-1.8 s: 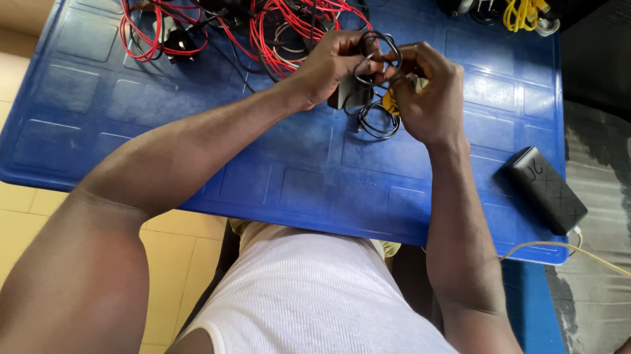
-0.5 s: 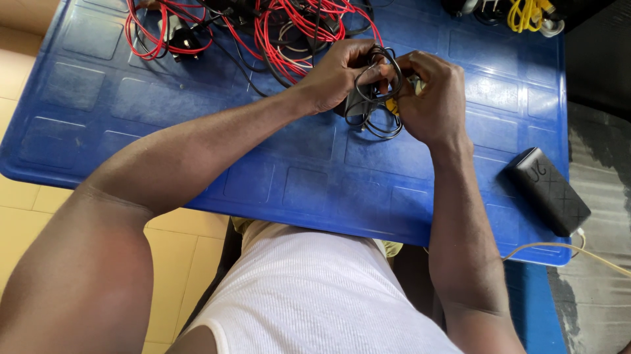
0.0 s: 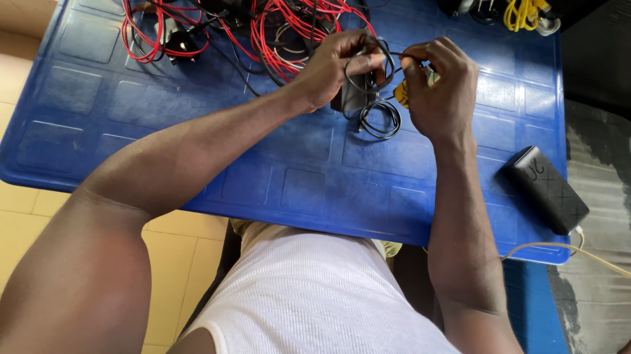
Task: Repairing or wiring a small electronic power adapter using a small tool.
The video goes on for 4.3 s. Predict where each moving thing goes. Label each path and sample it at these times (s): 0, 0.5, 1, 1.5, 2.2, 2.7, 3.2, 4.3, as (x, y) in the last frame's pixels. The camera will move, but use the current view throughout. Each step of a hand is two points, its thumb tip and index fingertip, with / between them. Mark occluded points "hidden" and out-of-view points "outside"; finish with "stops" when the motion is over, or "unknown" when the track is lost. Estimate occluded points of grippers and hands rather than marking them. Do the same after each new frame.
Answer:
yellow patterned rag: (408, 88) (406, 90) (412, 88) (405, 93) (403, 90) (400, 96) (398, 97) (395, 99)
left hand: (382, 57)/(382, 60) (378, 48)/(377, 60) (370, 40)/(369, 52) (380, 63)/(383, 67) (379, 57)/(388, 48) (385, 61)/(390, 52) (384, 61)/(391, 51) (382, 51)/(386, 50)
right hand: (405, 60)/(409, 55) (399, 64)/(402, 60) (411, 61)/(415, 55) (397, 62)/(398, 55) (397, 61)/(399, 52) (396, 68)/(394, 57) (392, 71)/(392, 60) (392, 76)/(386, 58)

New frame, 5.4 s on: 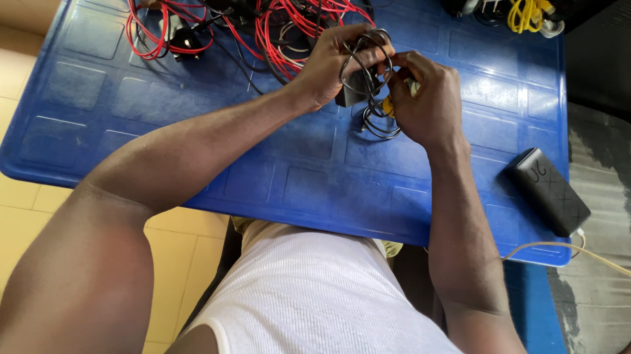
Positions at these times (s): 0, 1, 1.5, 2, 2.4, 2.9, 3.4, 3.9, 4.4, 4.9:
yellow patterned rag: (397, 100) (399, 100) (398, 101) (401, 99) (410, 92) (410, 90) (397, 103) stops
left hand: (387, 52)/(390, 53) (375, 43)/(385, 35) (378, 46)/(373, 38) (376, 40)/(379, 34) (379, 46)/(389, 39) (386, 55)/(389, 54) (379, 47)/(382, 47) (382, 54)/(382, 50) (385, 59)/(383, 58) (379, 51)/(378, 42)
right hand: (396, 77)/(389, 60) (393, 75)/(389, 56) (389, 75)/(388, 59) (391, 70)/(393, 67) (411, 56)/(407, 56) (391, 69)/(388, 63) (383, 73)/(383, 71) (386, 73)/(385, 75) (390, 77)/(388, 79) (388, 73)/(389, 78)

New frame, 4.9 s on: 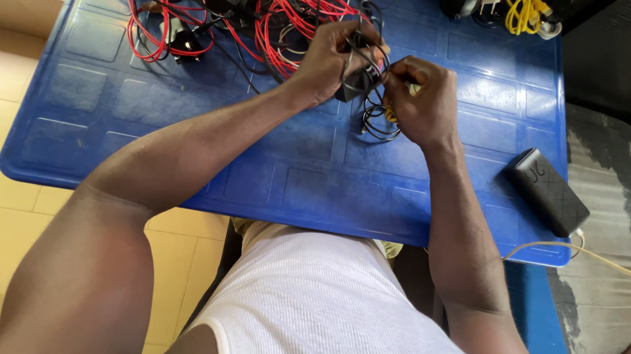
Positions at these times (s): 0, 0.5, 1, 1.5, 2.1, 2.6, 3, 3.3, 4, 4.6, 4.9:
left hand: (379, 53)/(377, 45) (385, 58)/(385, 59) (383, 57)/(382, 62) (376, 42)/(372, 44) (374, 52)/(378, 47) (376, 47)/(380, 44) (376, 40)/(377, 42) (381, 56)/(382, 53) (375, 47)/(373, 45) (371, 46)/(370, 43) (381, 60)/(380, 56)

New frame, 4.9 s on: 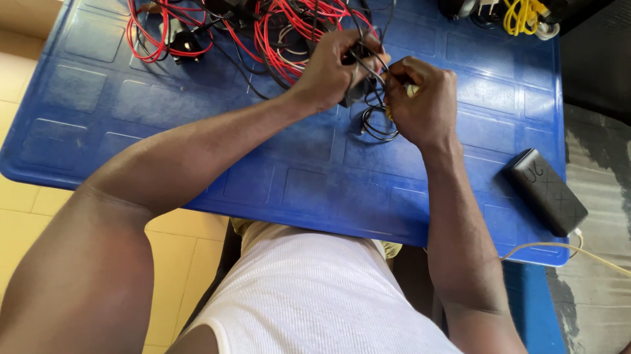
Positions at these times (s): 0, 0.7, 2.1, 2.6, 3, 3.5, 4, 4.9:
yellow patterned rag: (400, 100) (398, 103) (395, 103) (398, 101) (399, 100) (416, 90) (434, 77) (402, 83)
left hand: (381, 59)/(379, 56) (374, 48)/(376, 47) (379, 61)/(380, 56) (379, 50)/(375, 46) (383, 55)/(381, 55) (380, 60)/(380, 49) (383, 67)/(380, 61) (381, 56)/(386, 55)
right hand: (388, 78)/(389, 74) (390, 74)/(386, 80) (381, 73)/(384, 79) (385, 73)/(386, 77) (383, 75)/(384, 77) (433, 43)/(422, 54) (466, 33)/(446, 39) (384, 74)/(384, 45)

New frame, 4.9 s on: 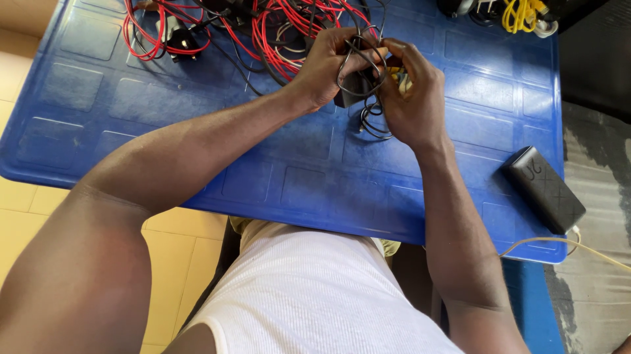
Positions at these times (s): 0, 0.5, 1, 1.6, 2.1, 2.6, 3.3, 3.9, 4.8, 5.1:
black power adapter with cord: (355, 88) (356, 92) (357, 100) (356, 107) (354, 112) (352, 118) (353, 134) stops
yellow patterned rag: (401, 81) (415, 74) (410, 68) (411, 71) (415, 71) (416, 72) (411, 71) (418, 67) (410, 72) (405, 78)
left hand: (380, 53)/(384, 53) (386, 60)/(381, 62) (384, 79)/(385, 73) (386, 89)/(387, 86) (384, 100)/(382, 99) (377, 111)/(383, 106) (380, 134)/(387, 129) stops
right hand: (383, 72)/(383, 42) (410, 45)/(406, 40) (395, 66)/(403, 43) (397, 68)/(398, 54) (400, 65)/(402, 53) (397, 71)/(400, 55) (401, 69)/(403, 54) (408, 58)/(410, 47) (394, 63)/(399, 58) (385, 70)/(390, 62)

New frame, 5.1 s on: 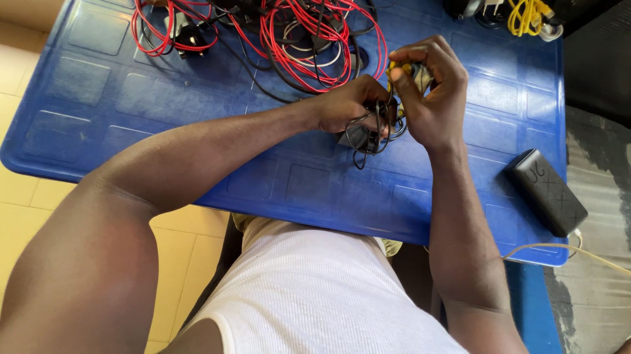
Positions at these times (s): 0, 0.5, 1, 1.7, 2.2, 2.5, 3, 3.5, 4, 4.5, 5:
black power adapter with cord: (358, 135) (358, 133) (359, 139) (358, 104) (356, 101) (358, 101) (359, 98) (360, 96) stops
yellow patterned rag: (411, 79) (408, 91) (417, 77) (454, 63) (439, 71) (424, 77) (419, 69) (410, 68) (391, 86) (398, 89) (400, 86)
left hand: (385, 135)/(389, 130) (383, 128)/(392, 119) (386, 142)/(389, 137) (390, 85)/(386, 87) (389, 70)/(389, 77) (384, 60)/(389, 87) (375, 46)/(388, 76) (369, 37)/(383, 69) (363, 36)/(377, 54) (356, 23)/(380, 53) (360, 25)/(382, 62)
right hand: (391, 70)/(396, 62) (389, 87)/(391, 81) (396, 71)/(398, 63) (454, 48)/(450, 44) (434, 53)/(429, 52) (414, 61)/(412, 56) (411, 65)/(415, 45) (398, 64)/(406, 43) (376, 85)/(376, 67) (383, 85)/(380, 74) (386, 77)/(384, 69)

